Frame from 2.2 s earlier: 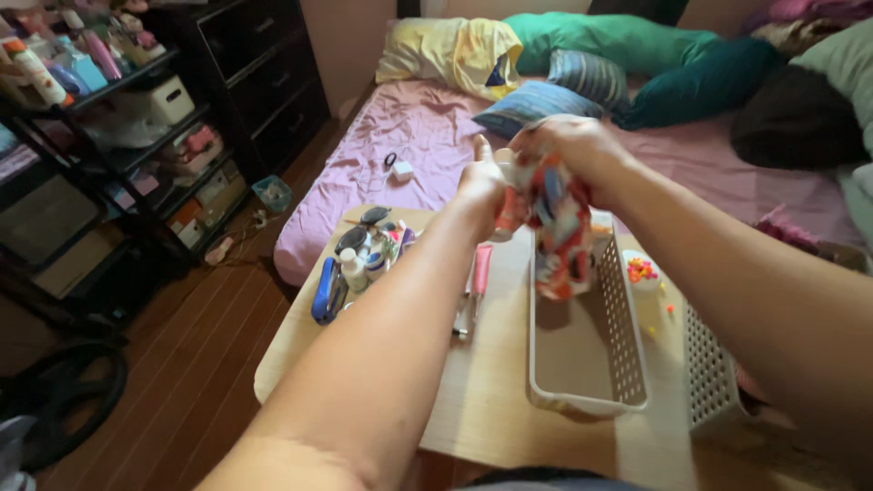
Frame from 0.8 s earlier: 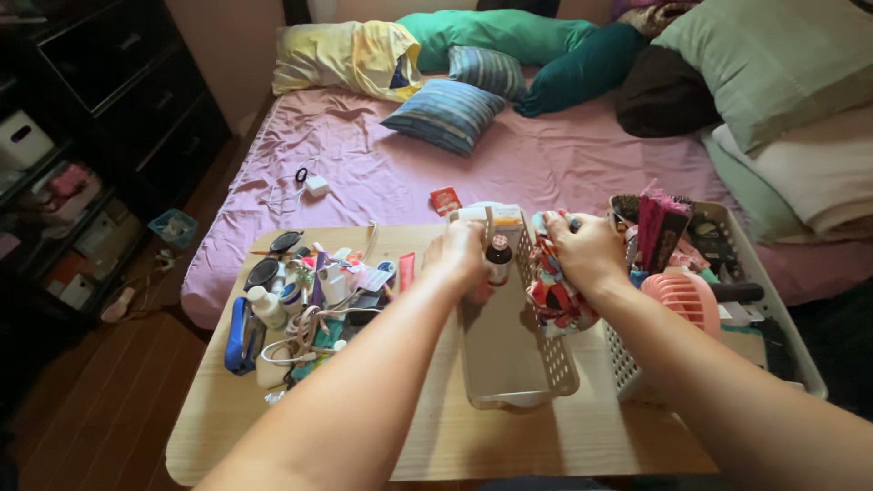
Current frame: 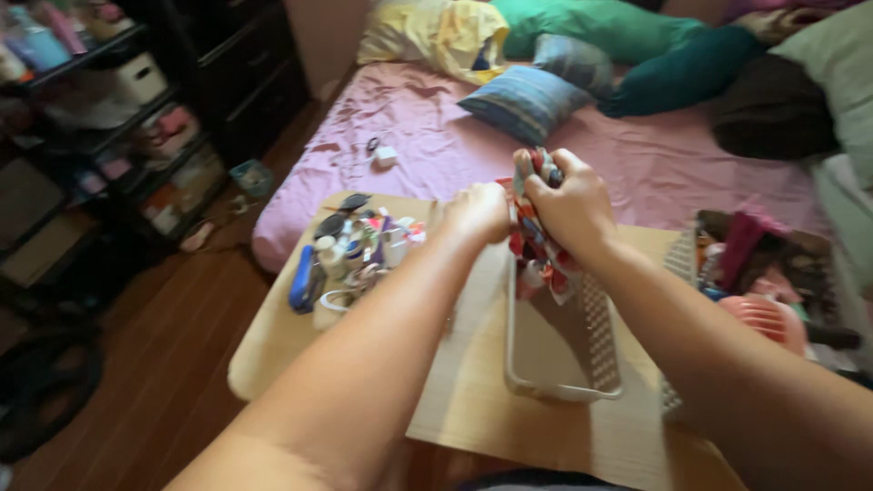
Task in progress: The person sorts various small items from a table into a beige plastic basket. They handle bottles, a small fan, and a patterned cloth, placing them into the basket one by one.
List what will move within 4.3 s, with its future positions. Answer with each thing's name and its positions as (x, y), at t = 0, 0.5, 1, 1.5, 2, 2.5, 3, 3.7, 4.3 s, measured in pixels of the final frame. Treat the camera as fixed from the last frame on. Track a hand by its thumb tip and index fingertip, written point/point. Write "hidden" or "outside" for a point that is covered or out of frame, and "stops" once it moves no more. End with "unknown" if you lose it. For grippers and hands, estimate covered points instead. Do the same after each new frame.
colorful cartoon-print cloth: (540, 235) (464, 299) (481, 256) (510, 254) (516, 244) (530, 220) (513, 222) (572, 217) (598, 253)
small white spray bottle: hidden hidden hidden hidden hidden (490, 172) (521, 180) (564, 192) hidden
left hand: (508, 223)/(497, 203) (426, 300)/(409, 292) (457, 174)/(463, 206) (471, 186)/(471, 231) (484, 175)/(475, 208) (469, 168)/(484, 190) (488, 146)/(477, 171) (551, 183)/(574, 207) (593, 126)/(577, 150)
right hand: (526, 175)/(541, 175) (432, 262)/(420, 231) (475, 193)/(472, 194) (489, 176)/(497, 181) (500, 160)/(502, 173) (553, 136)/(522, 159) (512, 150)/(502, 145) (581, 123)/(579, 122) (589, 172)/(587, 173)

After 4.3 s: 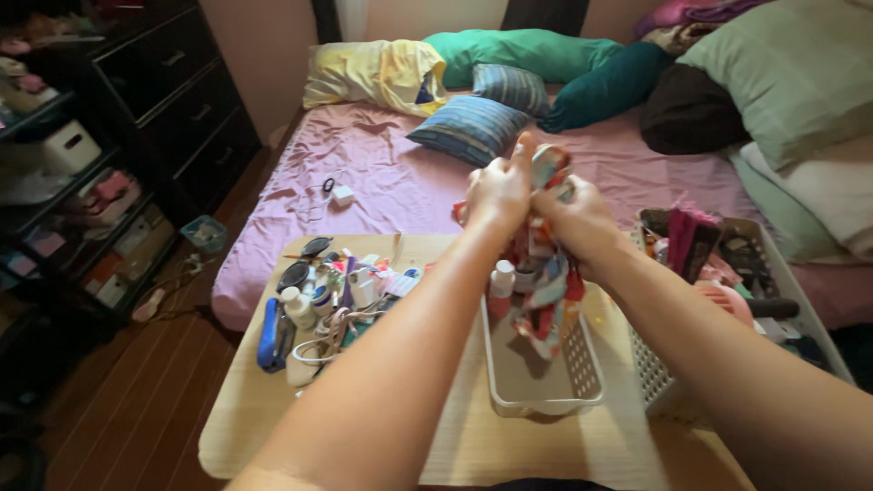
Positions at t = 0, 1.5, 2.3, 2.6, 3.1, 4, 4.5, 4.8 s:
colorful cartoon-print cloth: (547, 266) (623, 312) (511, 256) (512, 259) (492, 269) (639, 227) (623, 248) (629, 241)
pink squeeze tube: (433, 290) (433, 290) (431, 269) (425, 260) (443, 249) (487, 222) (502, 188) (502, 193)
left hand: (524, 148)/(514, 171) (551, 250)/(555, 242) (433, 302)/(428, 294) (447, 277)/(432, 284) (457, 214)/(445, 219) (478, 217)/(457, 211) (495, 155)/(479, 166) (485, 160)/(458, 160)
right hand: (526, 192)/(525, 193) (594, 244)/(601, 237) (485, 198)/(488, 182) (492, 193)/(490, 182) (456, 195)/(458, 195) (605, 150)/(611, 142) (578, 183)/(577, 181) (585, 177)/(586, 175)

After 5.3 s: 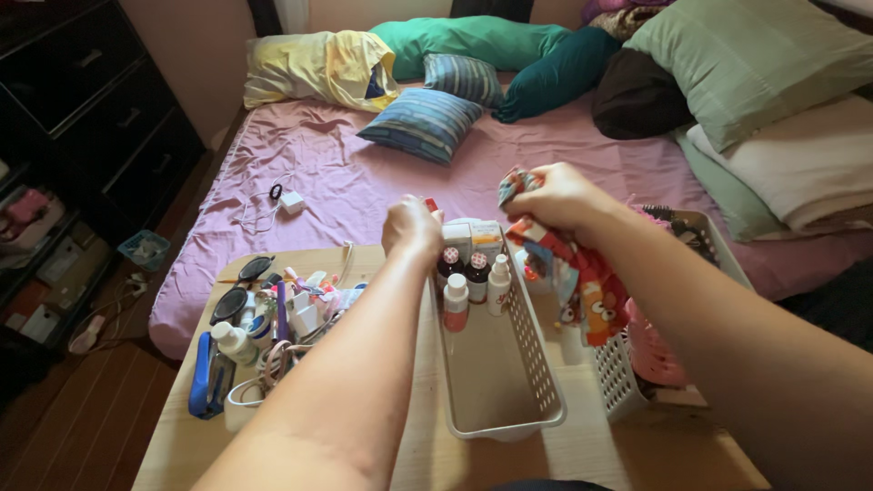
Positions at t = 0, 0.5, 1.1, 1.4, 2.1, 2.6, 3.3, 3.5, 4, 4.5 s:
colorful cartoon-print cloth: (570, 266) (543, 291) (486, 285) (501, 297) (416, 335) (418, 338) (424, 338) (426, 331) (322, 265) (363, 278)
pink squeeze tube: (441, 217) (444, 221) (428, 232) (420, 238) stops
flat beige square box: hidden hidden hidden hidden hidden hidden (296, 252) (283, 244) (280, 268) (276, 294)
left hand: (439, 214)/(424, 219) (436, 209)/(408, 222) (376, 306)/(367, 294) (375, 311)/(365, 297) (256, 293)/(248, 301) (287, 292)/(272, 295) (307, 251)/(284, 244) (282, 230)/(274, 225) (312, 207)/(303, 215) (263, 262)/(265, 269)
right hand: (510, 212)/(510, 205) (476, 239)/(473, 229) (424, 231)/(421, 223) (433, 238)/(432, 231) (348, 280)/(349, 279) (355, 284)/(354, 284) (363, 282)/(363, 280) (368, 266)/(370, 267) (324, 202)/(325, 187) (354, 210)/(346, 224)

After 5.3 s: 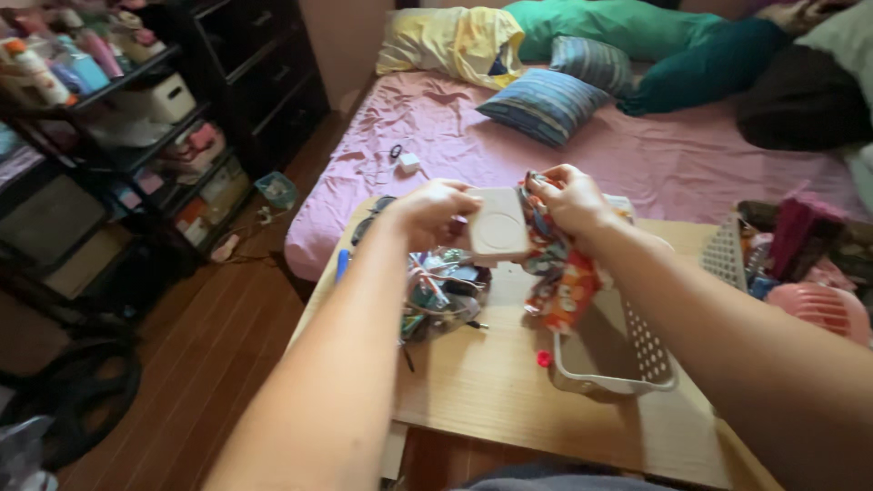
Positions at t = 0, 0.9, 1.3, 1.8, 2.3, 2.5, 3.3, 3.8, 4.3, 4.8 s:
colorful cartoon-print cloth: (558, 263) (730, 305) (683, 302) (557, 249) (543, 252) (525, 260) (561, 267) (571, 229) (570, 282) (550, 279)
flat beige square box: (498, 225) (622, 310) (616, 316) (605, 325) stops
blue stapler: (342, 263) (342, 263) (342, 263) (342, 263) (347, 264) (351, 258) (499, 222) (513, 224) (491, 236) (518, 262)
left hand: (482, 203)/(488, 203) (623, 313)/(608, 305) (639, 318)/(618, 308) (403, 205)/(397, 196) (365, 292)/(326, 278) (353, 276)/(320, 267) (499, 182)/(510, 229) (484, 194)/(508, 247) (468, 222)/(484, 259) (495, 224)/(516, 256)
right hand: (528, 175)/(532, 179) (709, 222)/(688, 230) (652, 218)/(632, 226) (554, 171)/(530, 166) (535, 181)/(513, 179) (515, 187)/(495, 187) (519, 180)/(513, 189) (549, 169)/(550, 152) (508, 270)/(513, 263) (491, 222)/(488, 216)

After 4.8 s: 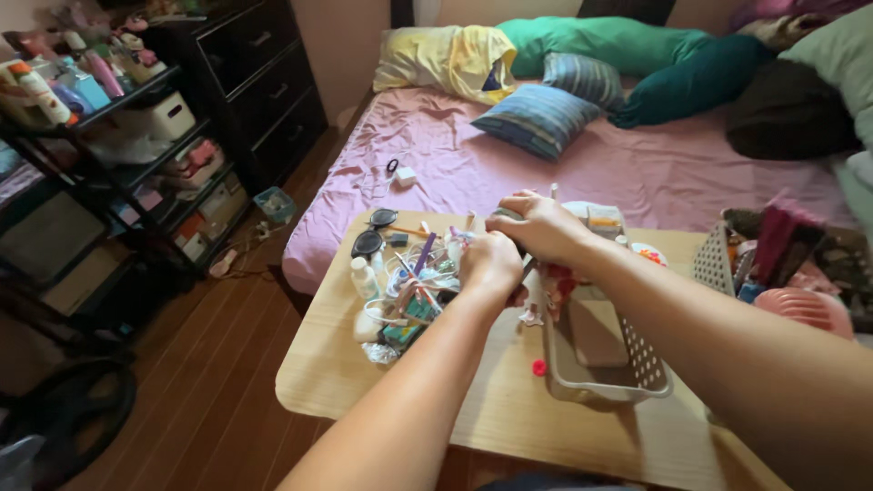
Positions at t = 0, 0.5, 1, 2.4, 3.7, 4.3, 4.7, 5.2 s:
colorful cartoon-print cloth: (557, 284) (578, 258) (696, 235) (669, 337) (698, 318) (684, 349) stops
blue stapler: (525, 266) (558, 239) (583, 253) hidden (572, 298) (595, 349) stops
left hand: (502, 230)/(524, 261) (521, 224)/(544, 247) (573, 224)/(588, 253) (641, 342)/(576, 290) (608, 368)/(605, 328) (642, 351)/(630, 255) (646, 347)/(647, 267) (646, 348)/(623, 243)
right hand: (499, 228)/(496, 222) (573, 180)/(560, 193) (687, 139)/(681, 185) (631, 337)/(627, 328) (668, 300)/(678, 297) (652, 335)/(666, 327) (657, 324)/(647, 284) (664, 338)/(630, 295)

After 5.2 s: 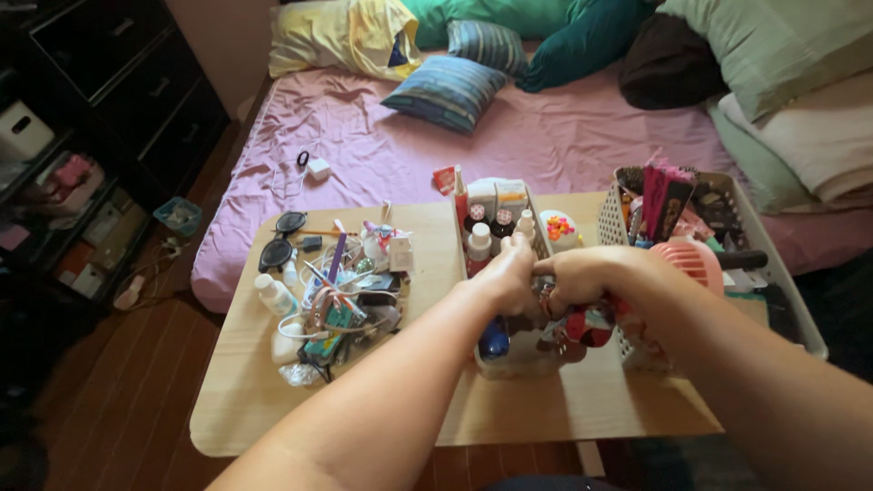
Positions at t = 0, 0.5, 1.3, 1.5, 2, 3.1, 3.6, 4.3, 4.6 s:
colorful cartoon-print cloth: (580, 323) (579, 329) (567, 322) (572, 322) (570, 326) (528, 256) (487, 246) (437, 271) (445, 253)
left hand: (542, 329)/(512, 227) (523, 297)/(490, 262) (495, 298)/(469, 284) (486, 298)/(467, 288) (488, 282)/(473, 274) (456, 221)/(432, 210) (383, 268)/(363, 251) (402, 261)/(380, 240) (320, 221)/(293, 208)
right hand: (558, 315)/(527, 276) (541, 320)/(522, 283) (533, 315)/(527, 263) (539, 327)/(533, 265) (541, 317)/(542, 295) (484, 248)/(479, 230) (444, 223)/(445, 214) (403, 235)/(401, 233) (416, 216)/(417, 215)

